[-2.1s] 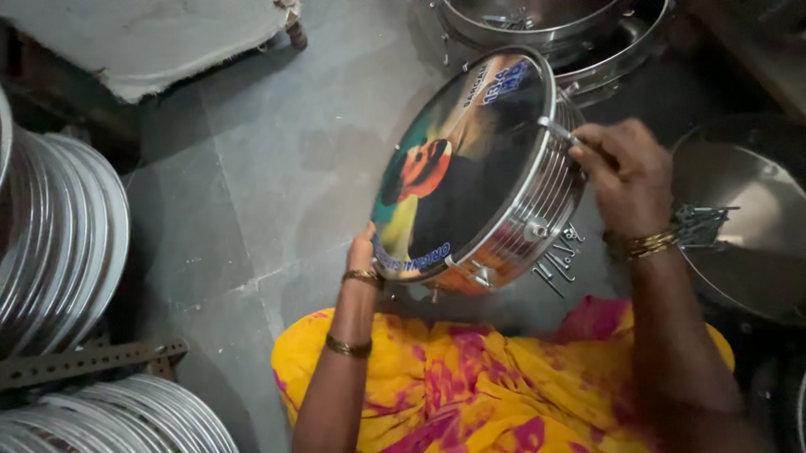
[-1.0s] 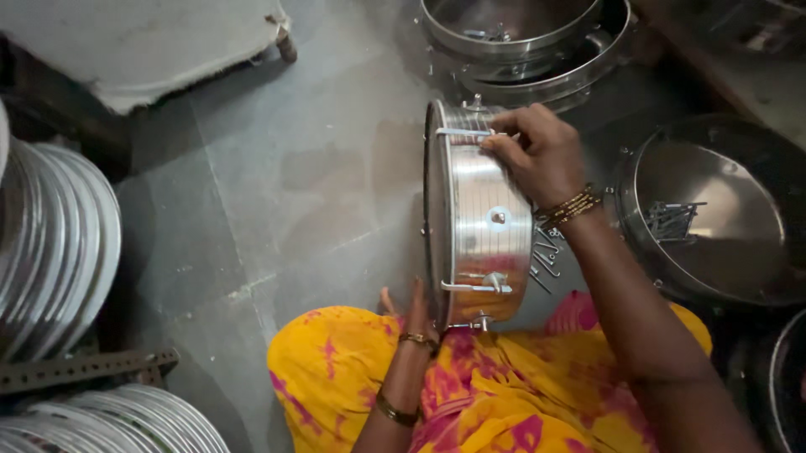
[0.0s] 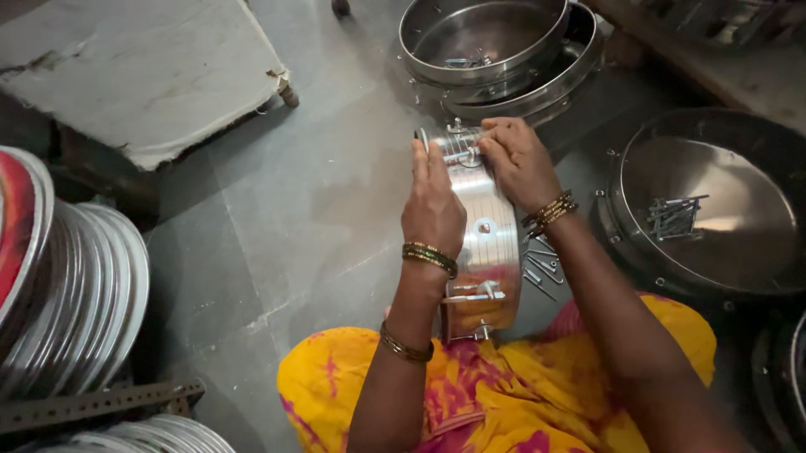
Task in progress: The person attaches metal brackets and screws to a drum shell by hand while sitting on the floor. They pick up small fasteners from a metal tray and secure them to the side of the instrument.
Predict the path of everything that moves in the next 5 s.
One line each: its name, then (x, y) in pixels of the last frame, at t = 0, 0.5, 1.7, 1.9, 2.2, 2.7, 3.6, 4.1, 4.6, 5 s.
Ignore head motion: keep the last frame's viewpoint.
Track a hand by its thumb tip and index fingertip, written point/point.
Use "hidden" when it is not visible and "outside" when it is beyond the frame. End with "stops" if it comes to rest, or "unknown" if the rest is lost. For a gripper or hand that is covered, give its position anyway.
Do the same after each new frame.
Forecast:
steel drum with printed head: (476, 233) (464, 227) (466, 207) (467, 197) (471, 190) (465, 205) (456, 224) stops
metal tension hook: (458, 154) (439, 155) (436, 148) stops
metal tension hook: hidden hidden hidden hidden hidden (548, 191) (453, 215) (431, 224) (448, 219) (440, 219)
left hand: (438, 187)/(429, 142) (439, 182)/(389, 141) (441, 203)/(407, 173) (439, 204)/(415, 175) (442, 200)/(418, 172) (439, 199)/(412, 173) (426, 229)/(424, 215) (407, 236)/(403, 222) (428, 229)/(429, 216) (419, 227)/(416, 206)
right hand: (484, 145)/(481, 139) (473, 155)/(469, 138) (531, 202)/(530, 195) (537, 229)/(531, 225) (524, 242)/(529, 238) (547, 190)/(548, 186) (473, 218)/(472, 194) (491, 204)/(504, 152) (489, 205)/(504, 152) (483, 212)/(493, 159)

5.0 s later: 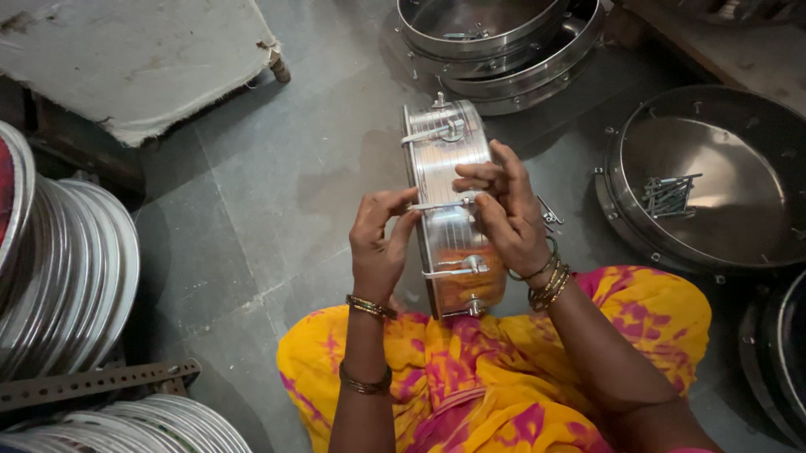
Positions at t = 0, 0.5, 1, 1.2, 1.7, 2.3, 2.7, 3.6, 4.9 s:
steel drum with printed head: (455, 210) (455, 210) (455, 196) (464, 192) (473, 184) (469, 205) (465, 210) (451, 212) (454, 211)
metal tension hook: (438, 205) (442, 202) (456, 205) (466, 204) (468, 202) (465, 207) (463, 211) (459, 219) (461, 220)
small metal nut: hidden hidden hidden hidden hidden hidden (522, 188) (486, 212) (489, 211)
left hand: (416, 213)/(414, 191) (407, 214)/(398, 192) (460, 217)/(445, 176) (463, 215)/(455, 178) (458, 212)/(457, 176) (458, 216)/(459, 183) (459, 221)/(458, 186) (460, 225)/(451, 216) (462, 226)/(453, 216)
right hand: (484, 197)/(495, 142) (485, 196)/(497, 141) (531, 155)/(512, 130) (534, 172)/(529, 168) (539, 232)/(542, 231) (532, 219)/(534, 220) (529, 198)/(529, 184) (488, 217)/(486, 205) (486, 216)/(483, 204)

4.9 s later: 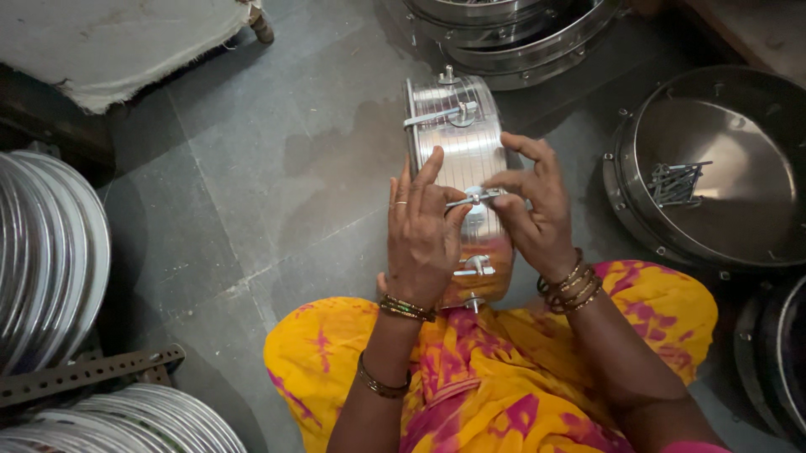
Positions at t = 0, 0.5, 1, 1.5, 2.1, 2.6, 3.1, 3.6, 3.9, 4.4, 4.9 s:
left hand: (467, 208)/(457, 197) (466, 207)/(457, 198) (466, 208)/(458, 199) (467, 208)/(459, 199) (458, 207)/(409, 146) (454, 206)/(435, 150) stops

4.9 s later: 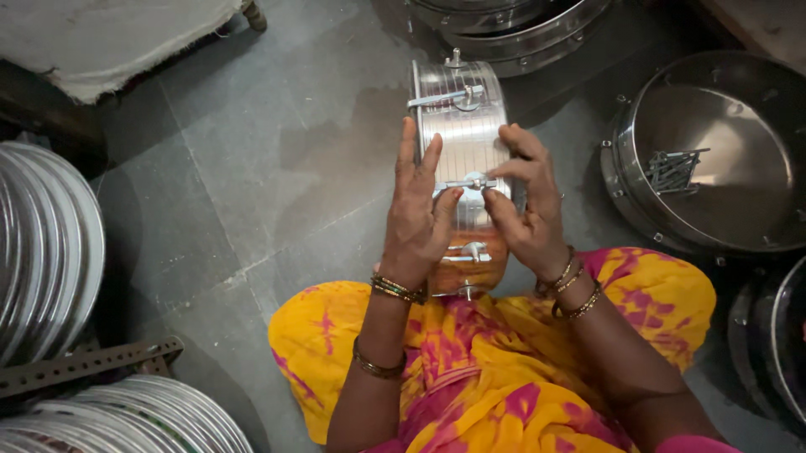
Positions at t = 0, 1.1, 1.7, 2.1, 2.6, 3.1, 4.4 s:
left hand: (455, 190)/(436, 133) (457, 191)/(436, 136) (457, 191)/(439, 137) (458, 189)/(439, 135) (458, 188)/(441, 134) (456, 188)/(441, 134) (416, 189)/(424, 153)
right hand: (487, 192)/(492, 169) (490, 185)/(491, 171) (491, 191)/(490, 174) (492, 184)/(493, 174) (491, 188)/(495, 169) (488, 188)/(494, 172) (545, 146)/(527, 120)

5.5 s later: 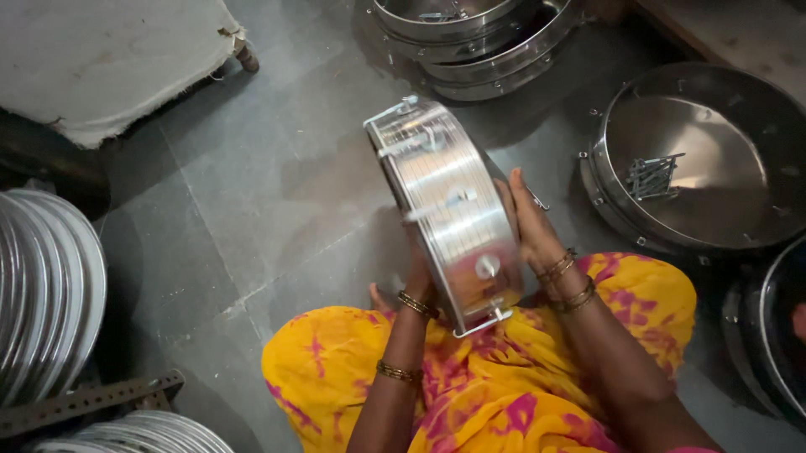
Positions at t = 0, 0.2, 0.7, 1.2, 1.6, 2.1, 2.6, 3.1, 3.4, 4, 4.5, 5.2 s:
steel drum with printed head: (447, 216) (447, 214) (425, 214) (434, 210) (433, 209) (425, 223) (419, 227) (416, 227) (414, 229) (417, 210) (433, 204) (447, 220)
metal tension hook: hidden hidden (540, 195) (524, 196) (524, 177) (524, 148) (472, 174) (377, 221) (385, 220) (412, 220) (428, 215) (440, 221)
left hand: (413, 220)/(440, 207) (410, 224)/(403, 201) (408, 218)/(391, 192) (406, 213)/(382, 184) (409, 216)/(375, 186) (413, 222)/(377, 185) (418, 219)/(373, 186) (422, 217)/(376, 188) (426, 219)/(352, 192) (418, 225)/(361, 187) (420, 226)/(371, 190) (426, 231)/(392, 190)
right hand: (522, 169)/(487, 178) (513, 173)/(488, 174) (478, 197)/(474, 176) (526, 195)/(525, 188) (520, 200)/(522, 194) (520, 163)/(526, 161) (399, 215)/(358, 178) (414, 229)/(368, 208) (415, 227)/(389, 205) (514, 122)/(513, 110) (546, 207)/(550, 203) (530, 175)/(528, 170)

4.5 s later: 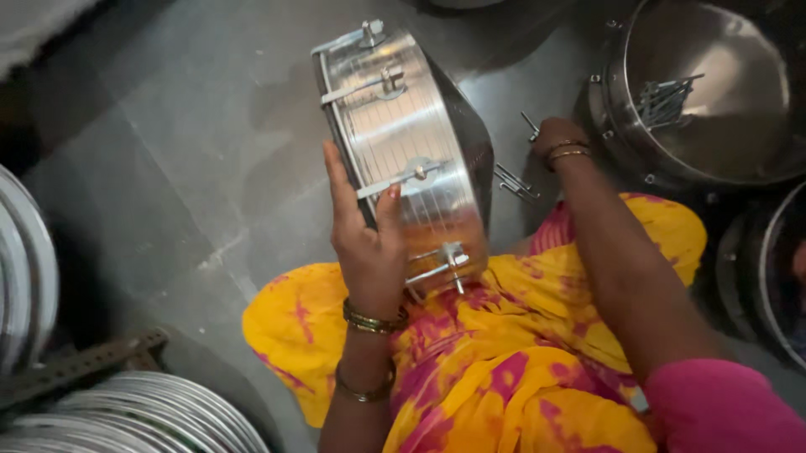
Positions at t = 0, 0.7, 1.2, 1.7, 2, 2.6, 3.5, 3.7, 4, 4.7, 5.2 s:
steel drum with printed head: (405, 161) (423, 183) (414, 189) (410, 178) stops
metal tension hook: (398, 181) (413, 192) (409, 193) stops
small metal nut: hidden (520, 108) (456, 174) (454, 171) (456, 172) (456, 170) (456, 170) (455, 171) (456, 170) (478, 164) (460, 167)
left hand: (390, 189)/(325, 145) (398, 196)/(352, 146) (397, 198)/(345, 149) (401, 196)/(344, 145) (405, 197)/(346, 146) (406, 196)/(345, 146) (406, 196)/(346, 144) (408, 197)/(348, 146) (404, 195)/(342, 143) (406, 196)/(347, 146) (408, 196)/(349, 146)
right hand: (538, 140)/(543, 136) (524, 107)/(522, 100) (460, 180)/(459, 166) (457, 180)/(458, 165) (459, 186)/(458, 160) (454, 179)/(453, 162) (459, 172)/(452, 160) (462, 165)/(455, 159) (457, 179)/(451, 159) (486, 165)/(481, 151) (462, 169)/(464, 149)

